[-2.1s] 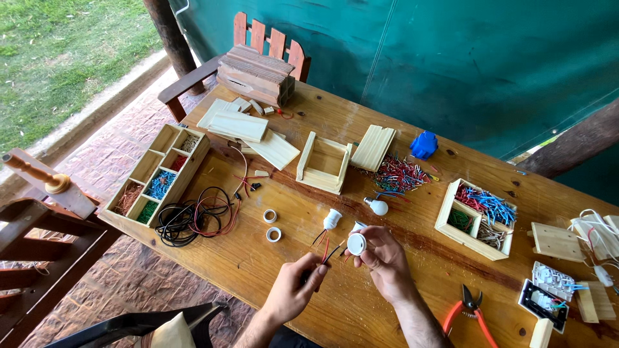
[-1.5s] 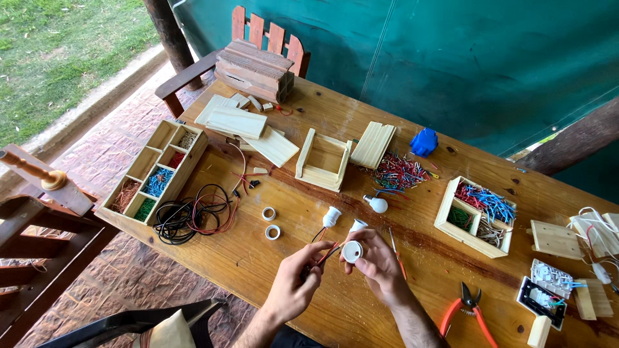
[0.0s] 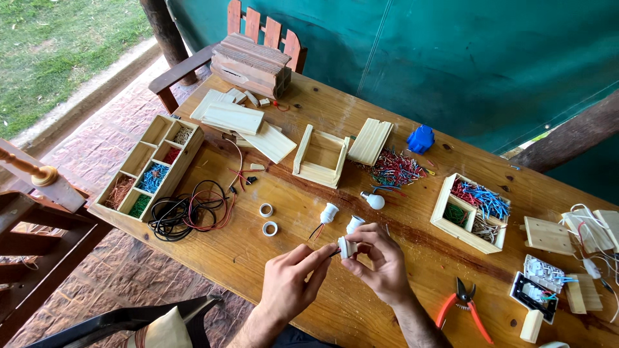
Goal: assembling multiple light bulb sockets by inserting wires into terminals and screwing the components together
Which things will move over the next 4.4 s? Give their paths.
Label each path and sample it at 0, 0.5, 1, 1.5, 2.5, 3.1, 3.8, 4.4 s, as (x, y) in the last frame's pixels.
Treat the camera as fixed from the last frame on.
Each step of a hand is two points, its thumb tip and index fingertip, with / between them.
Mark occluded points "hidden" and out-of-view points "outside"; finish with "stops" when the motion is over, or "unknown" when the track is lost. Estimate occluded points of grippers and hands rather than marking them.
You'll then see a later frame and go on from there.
white plastic socket cap: (345, 247) (340, 249) (337, 252) (333, 253) (327, 251) (329, 255) (329, 258) (331, 260)
left hand: (327, 259)/(336, 246) (328, 259)/(334, 247) (329, 260)/(329, 251) (327, 259)/(321, 255) (316, 269)/(306, 249) (320, 267)/(310, 249) (324, 274)/(311, 255) (321, 267)/(308, 260)
right hand: (344, 260)/(346, 241) (338, 258)/(338, 240) (332, 260)/(333, 246) (332, 259)/(331, 245) (333, 253)/(328, 242) (335, 265)/(333, 240) (338, 268)/(335, 245) (330, 271)/(334, 245)

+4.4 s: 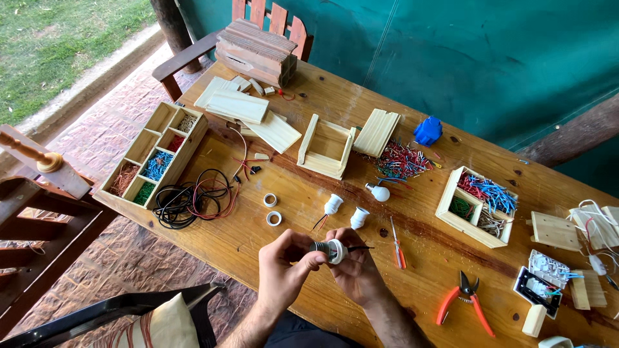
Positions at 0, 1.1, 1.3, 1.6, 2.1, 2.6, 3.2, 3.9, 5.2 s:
metal threaded socket core with red and black wires: (322, 249) (326, 254) (323, 253) (325, 253) (323, 254) (324, 248) (327, 247) (317, 245) (305, 252)
white plastic socket cap: (336, 251) (339, 256) (338, 255) (338, 254) (339, 254) (339, 249) (341, 245) (331, 244) (309, 252)
left hand: (326, 257)/(313, 250) (328, 264)/(321, 251) (327, 264)/(319, 249) (328, 266)/(317, 253) (327, 264)/(315, 257) (328, 257)/(318, 250) (333, 260)/(325, 244) (333, 250)/(333, 231) (325, 246)/(321, 253)
right hand: (335, 261)/(339, 236) (337, 268)/(342, 243) (336, 266)/(340, 242) (338, 268)/(339, 242) (338, 271)/(339, 241) (337, 265)/(340, 238) (343, 257)/(336, 235) (331, 258)/(339, 232) (345, 234)/(341, 230)

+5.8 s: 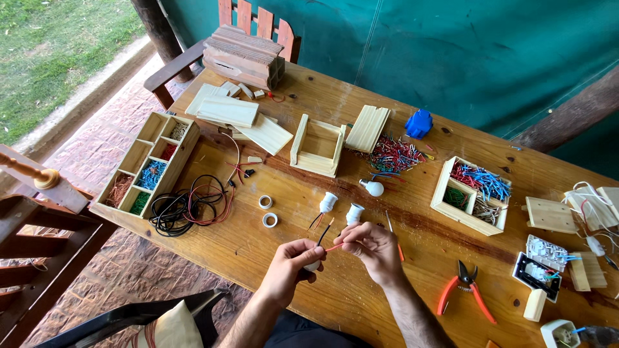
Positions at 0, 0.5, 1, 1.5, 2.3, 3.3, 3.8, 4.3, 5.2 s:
metal threaded socket core with red and black wires: (311, 263) (308, 258) (306, 258) (304, 249) (279, 248) (232, 259) (244, 236) (272, 231) (269, 240)
white plastic socket cap: (314, 262) (309, 257) (309, 257) (307, 246) (279, 246) (224, 260) (235, 238) (272, 230) (271, 240)
white plastic socket sleeve: (265, 202) (265, 202) (265, 202) (265, 202) (265, 202) (260, 202) (242, 229) (263, 228) (250, 242)
left hand: (324, 249)/(322, 256) (327, 252)/(322, 258) (328, 257)/(321, 258) (312, 243)/(317, 243) (285, 248)/(284, 238) (215, 262)/(222, 256) (226, 239)/(230, 233) (265, 230)/(268, 225) (269, 225)/(266, 243)
right hand: (344, 246)/(347, 242) (356, 227)/(347, 222) (342, 238)/(341, 239) (370, 221)/(367, 214) (350, 232)/(353, 225) (263, 205)/(261, 195) (257, 237)/(255, 215) (274, 241)/(276, 225) (271, 253)/(268, 249)

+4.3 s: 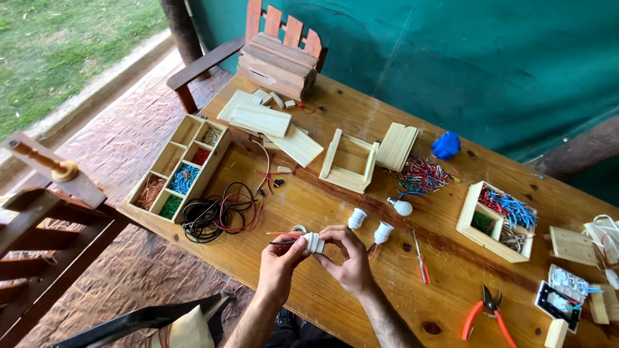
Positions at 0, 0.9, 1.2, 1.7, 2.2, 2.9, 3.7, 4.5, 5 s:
metal threaded socket core with red and black wires: (309, 243) (308, 252) (313, 255) (315, 254) (318, 257) (322, 248) (324, 247) (321, 253) (326, 245)
white plastic socket cap: (309, 242) (310, 252) (314, 255) (317, 254) (319, 258) (324, 249) (325, 247) (322, 254) (327, 246)
white plastic socket sleeve: (318, 244) (308, 259) (317, 259) (319, 260) (325, 263) (333, 254) (332, 253) (327, 264) (331, 260)
left hand: (302, 241)/(304, 236) (309, 237)/(305, 255) (314, 256)/(321, 246) (316, 257)/(318, 244) (318, 258)/(321, 249) (321, 248)/(325, 241) (321, 256)/(328, 239) (319, 260)/(326, 244) (321, 253)/(336, 239)
right hand: (315, 254)/(319, 238) (315, 267)/(314, 263) (317, 269)/(326, 249) (321, 266)/(325, 252) (327, 265)/(324, 266) (323, 260)/(325, 252) (327, 262)/(329, 261) (321, 267)/(311, 241) (342, 255)/(317, 236)

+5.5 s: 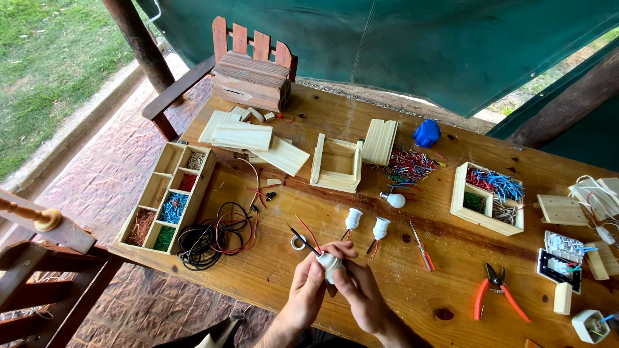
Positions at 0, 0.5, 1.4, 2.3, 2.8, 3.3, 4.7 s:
metal threaded socket core with red and black wires: (326, 260) (326, 258) (315, 260) (312, 261) (307, 247) (304, 259) (302, 252)
white plastic socket cap: (327, 261) (327, 258) (317, 261) (313, 262) (309, 248) (305, 259) (297, 251)
white plastic socket sleeve: (335, 272) (334, 270) (323, 271) (321, 274) (316, 258) (309, 272) (314, 255)
left hand: (315, 264)/(342, 257) (319, 267)/(343, 257) (308, 261)/(330, 250) (305, 262)/(328, 254) (305, 245)/(322, 240) (298, 256)/(323, 256) (301, 256)/(299, 247)
right hand: (334, 272)/(317, 264) (344, 258)/(326, 290) (329, 282)/(311, 250) (329, 266)/(307, 263) (313, 260)/(300, 248) (319, 267)/(300, 270) (316, 267)/(320, 253)

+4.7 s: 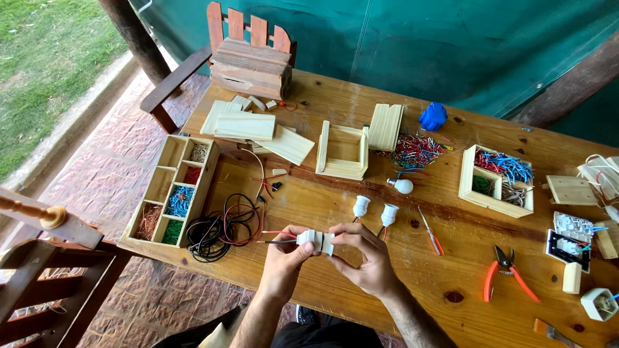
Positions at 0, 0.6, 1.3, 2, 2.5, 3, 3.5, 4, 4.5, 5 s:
metal threaded socket core with red and black wires: (313, 241) (307, 251) (318, 248) (320, 247) (322, 247) (322, 247) (319, 248) (326, 256) (325, 252) (321, 253)
white plastic socket cap: (308, 240) (300, 250) (313, 247) (316, 246) (317, 246) (317, 247) (314, 247) (321, 255) (320, 252) (316, 252)
white plastic socket sleeve: (327, 244) (317, 255) (335, 252) (337, 250) (340, 251) (339, 249) (338, 251) stops
left hand: (313, 245)/(309, 235) (310, 246)/(312, 247) (327, 256)/(327, 238) (330, 257)/(330, 238) (330, 259)/(329, 237) (331, 259)/(329, 238) (327, 256)/(328, 241) (339, 270)/(338, 240) (337, 266)/(336, 243) (334, 268)/(331, 244)
right hand: (329, 256)/(333, 241) (321, 268)/(322, 246) (336, 260)/(327, 242) (343, 273)/(338, 240) (341, 254)/(341, 260) (342, 254)/(337, 270) (330, 263)/(333, 250) (345, 245)/(345, 250) (342, 269)/(343, 245) (341, 284)/(342, 237)

